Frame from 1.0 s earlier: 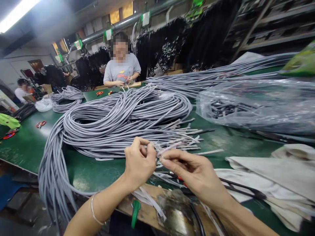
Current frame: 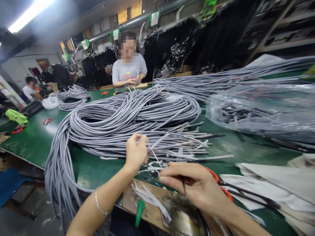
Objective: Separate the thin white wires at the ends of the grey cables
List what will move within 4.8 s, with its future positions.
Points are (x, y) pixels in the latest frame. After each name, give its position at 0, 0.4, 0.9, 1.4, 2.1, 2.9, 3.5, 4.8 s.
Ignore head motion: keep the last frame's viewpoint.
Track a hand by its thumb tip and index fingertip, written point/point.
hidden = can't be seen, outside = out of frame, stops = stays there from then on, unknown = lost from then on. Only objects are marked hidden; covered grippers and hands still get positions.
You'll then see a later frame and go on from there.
grey cable with stripped end: (147, 149) (122, 140) (158, 154) (157, 157) (159, 151) (158, 154) (160, 150) (156, 153)
thin dark metal pick: (185, 188) (188, 179) (185, 173) (196, 171) (202, 169) (211, 166) hidden hidden
left hand: (144, 136)/(144, 140) (123, 126)/(125, 135) (162, 142)/(161, 150) (147, 136)/(160, 148) (166, 141)/(157, 148) (154, 132)/(153, 142) (171, 148)/(171, 144) (162, 151)/(166, 144)
right hand: (157, 172)/(161, 181) (158, 164)/(172, 180) (167, 153)/(163, 150) (172, 152)/(170, 156) (180, 140)/(166, 148) (174, 147)/(177, 155) (172, 150)/(171, 151) (169, 150)/(173, 168)

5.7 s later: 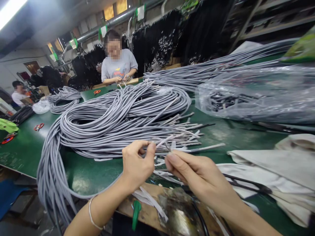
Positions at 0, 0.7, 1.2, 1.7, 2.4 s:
grey cable with stripped end: (149, 152) (150, 156) (149, 147) (155, 151) (161, 155)
left hand: (150, 142)/(153, 148) (138, 132)/(139, 143) (149, 143)/(146, 132) (163, 151)/(154, 134) (180, 159)/(162, 164)
right hand: (169, 157)/(174, 178) (161, 148)/(170, 163) (159, 142)/(171, 154) (163, 151)/(162, 152) (163, 143)/(172, 154)

